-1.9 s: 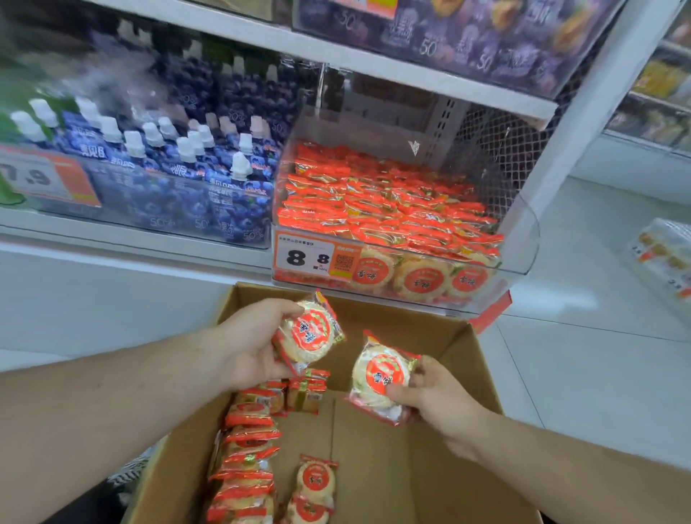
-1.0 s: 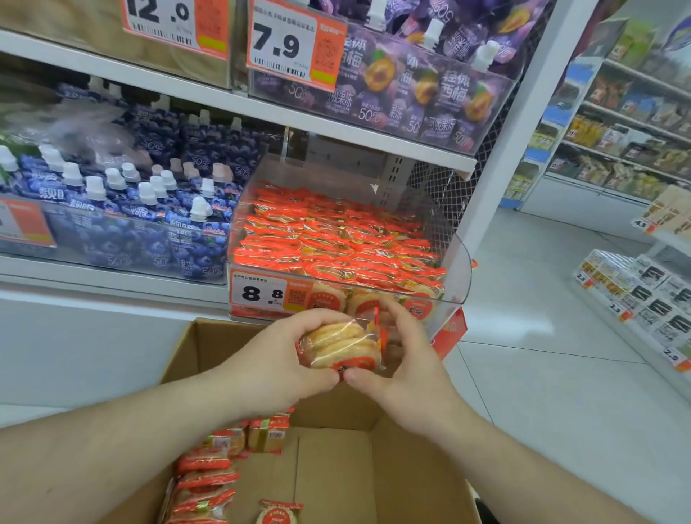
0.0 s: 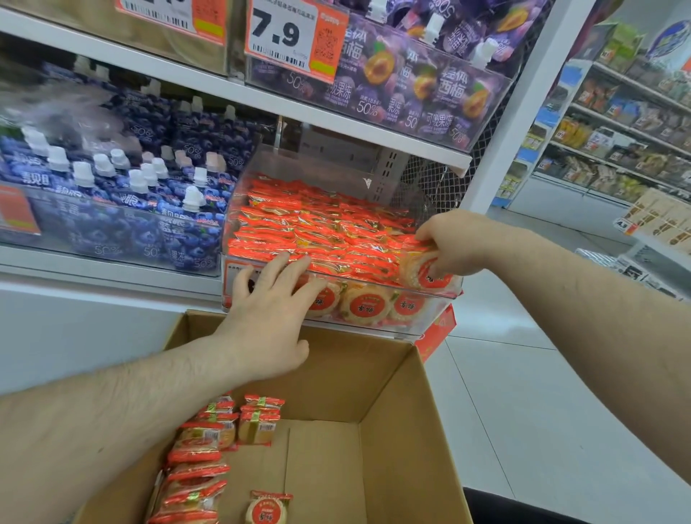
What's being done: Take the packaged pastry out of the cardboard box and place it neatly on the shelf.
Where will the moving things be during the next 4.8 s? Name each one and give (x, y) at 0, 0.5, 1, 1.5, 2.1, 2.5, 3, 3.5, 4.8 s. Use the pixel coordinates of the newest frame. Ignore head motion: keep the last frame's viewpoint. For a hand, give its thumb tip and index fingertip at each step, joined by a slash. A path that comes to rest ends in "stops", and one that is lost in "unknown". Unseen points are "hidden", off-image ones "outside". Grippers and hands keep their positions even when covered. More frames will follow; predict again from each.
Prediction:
red-wrapped round rice cracker pack: (421, 263) (417, 268) (413, 276) (410, 281) hidden hidden hidden hidden hidden
red-wrapped round rice cracker pack: (428, 273) (421, 279) (418, 288) (415, 298) (406, 304) stops
left hand: (309, 335)/(327, 271) (309, 335)/(328, 272) (307, 335)/(326, 275) (309, 336)/(328, 287) (310, 336)/(327, 299) (313, 334)/(328, 300) (314, 334)/(329, 305) (305, 299)/(316, 284) (361, 298)/(359, 251)
right hand: (430, 271)/(428, 255) (416, 286)/(420, 269) (438, 273)/(442, 276) (412, 284)/(430, 281) (407, 300)/(414, 292) (407, 310)/(409, 278) (384, 327)/(390, 284) (357, 268)/(393, 257) (342, 207)/(367, 204)

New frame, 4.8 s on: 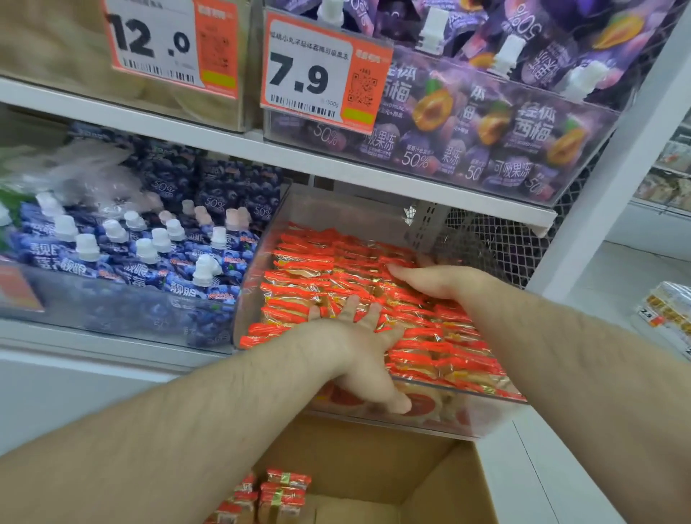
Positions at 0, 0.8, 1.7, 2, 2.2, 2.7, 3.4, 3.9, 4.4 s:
red-wrapped round rice cracker pack: outside outside outside outside outside outside outside (227, 489) (209, 464)
red-wrapped round rice cracker pack: hidden hidden outside outside outside outside outside outside (240, 485)
left hand: (407, 401)/(402, 325) (354, 389)/(355, 302) (301, 435)/(307, 401) (254, 511)/(271, 485) unknown
right hand: (381, 264)/(410, 254) (296, 253)/(307, 236) (324, 390)/(330, 387) outside outside outside outside outside/(322, 520) (275, 459)/(306, 398)

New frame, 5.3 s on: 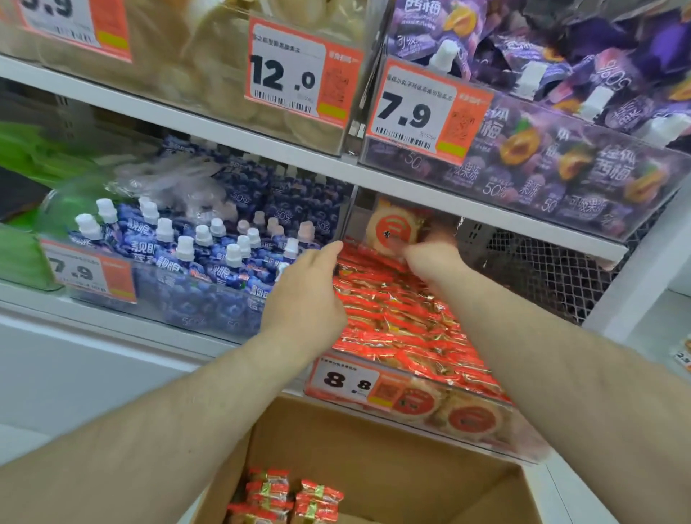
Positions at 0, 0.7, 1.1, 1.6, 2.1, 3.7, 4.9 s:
red-wrapped round rice cracker pack: (389, 226) (365, 222) (365, 225) hidden hidden hidden hidden
red-wrapped round rice cracker pack: (394, 230) (370, 226) stops
red-wrapped round rice cracker pack: hidden hidden hidden hidden outside (289, 462) (376, 436)
red-wrapped round rice cracker pack: hidden hidden hidden hidden outside outside (408, 480)
left hand: (331, 286)/(339, 234) (328, 293)/(336, 225) (328, 293)/(340, 234) (342, 343)/(356, 331) (300, 478)/(315, 462) (269, 499)/(313, 429) (393, 521)/(420, 374)
right hand: (382, 239)/(406, 232) (374, 233)/(380, 238) (372, 233)/(379, 233) (380, 274)/(381, 263) (319, 514)/(311, 518) outside (398, 501)/(400, 444)

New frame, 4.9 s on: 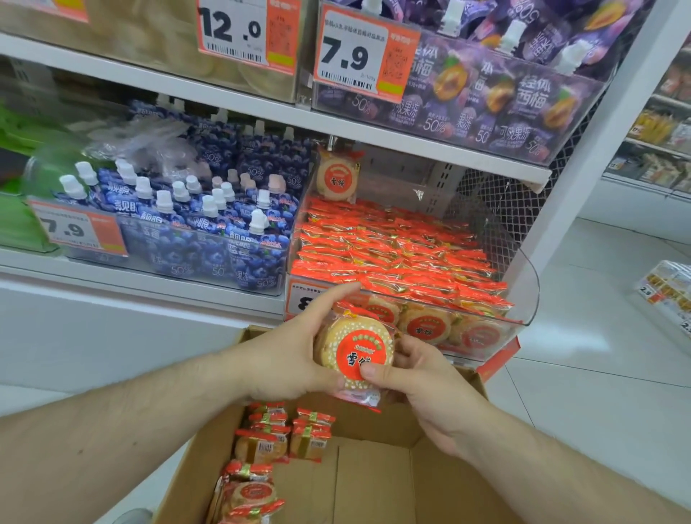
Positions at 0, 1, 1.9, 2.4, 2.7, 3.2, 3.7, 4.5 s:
red-wrapped round rice cracker pack: (343, 340) (334, 176) (331, 181) hidden hidden hidden hidden hidden
red-wrapped round rice cracker pack: (360, 353) (340, 182) stops
red-wrapped round rice cracker pack: (252, 495) (252, 495) (252, 495) (252, 495) (247, 497) (275, 416) (249, 410) (253, 373)
red-wrapped round rice cracker pack: hidden hidden hidden hidden hidden (240, 505) (237, 513) (290, 376)
left hand: (352, 387)/(370, 280) (313, 274)/(315, 281) (299, 290)/(297, 279) (272, 420)/(278, 414) (280, 417)/(289, 405) (279, 415)/(294, 366) (240, 407)/(281, 373) (250, 383)/(295, 327)
right hand: (354, 371)/(362, 344) (334, 183)/(356, 185) (345, 193)/(366, 195) (300, 427)/(295, 431) (260, 496)/(269, 503) (280, 432)/(275, 428) (228, 518)/(254, 510) (292, 391)/(296, 367)

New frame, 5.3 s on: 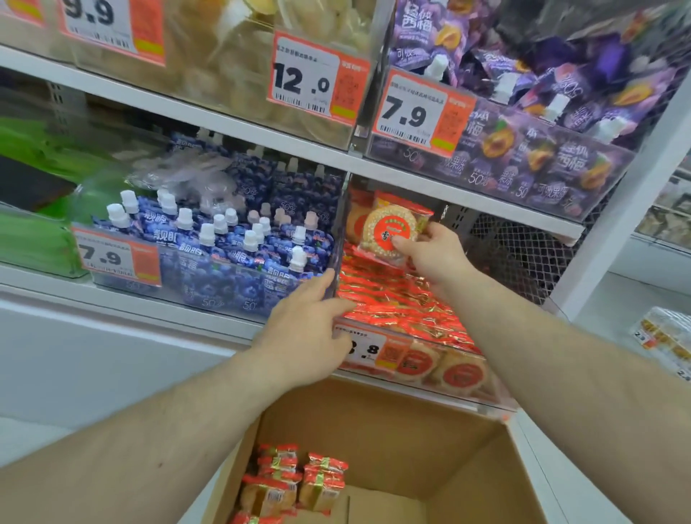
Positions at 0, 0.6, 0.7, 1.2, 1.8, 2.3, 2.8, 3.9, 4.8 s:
red-wrapped round rice cracker pack: (389, 227) (365, 229) (365, 230) (366, 227) hidden hidden hidden hidden hidden
red-wrapped round rice cracker pack: (393, 232) (368, 234) stops
red-wrapped round rice cracker pack: outside outside outside outside outside outside (299, 448) (299, 423) (355, 374)
red-wrapped round rice cracker pack: hidden hidden hidden hidden hidden hidden outside (368, 479) (360, 374)
left hand: (348, 327)/(361, 292) (342, 334)/(356, 298) (343, 334)/(356, 299) (336, 331)/(353, 291) (310, 427)/(325, 426) (308, 456)/(320, 450) (306, 443)/(327, 397) (281, 439)/(327, 381) (355, 394)/(371, 282)
right hand: (391, 241)/(402, 228) (367, 237)/(381, 248) (367, 238)/(379, 250) (368, 238)/(387, 246) (353, 368)/(351, 372) outside (300, 452)/(282, 442) (370, 495)/(341, 474) (355, 384)/(358, 354)

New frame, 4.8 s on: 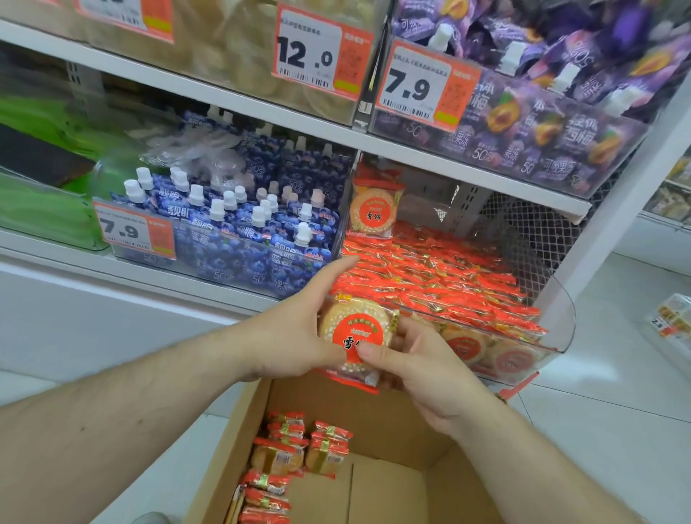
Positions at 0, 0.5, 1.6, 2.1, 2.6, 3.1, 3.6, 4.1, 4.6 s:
red-wrapped round rice cracker pack: (345, 330) (396, 202) (374, 216) hidden hidden hidden hidden hidden hidden
red-wrapped round rice cracker pack: (357, 339) (403, 213) (377, 224) stops
red-wrapped round rice cracker pack: outside outside outside outside outside (305, 522) (292, 448) (297, 446) (325, 412)
red-wrapped round rice cracker pack: outside outside outside outside outside outside outside outside (377, 479)
left hand: (353, 358)/(370, 253) (341, 308)/(355, 256) (341, 309)/(345, 286) (322, 399)/(330, 399) (316, 450)/(324, 443) (317, 444)/(326, 420) (301, 446)/(323, 415) (298, 438)/(329, 409) (326, 403)/(347, 368)
right hand: (353, 349)/(357, 323) (397, 222)/(403, 216) (380, 225)/(400, 232) (351, 370)/(350, 372) outside (305, 513)/outside (311, 520)/outside outside (392, 458)/(394, 460)

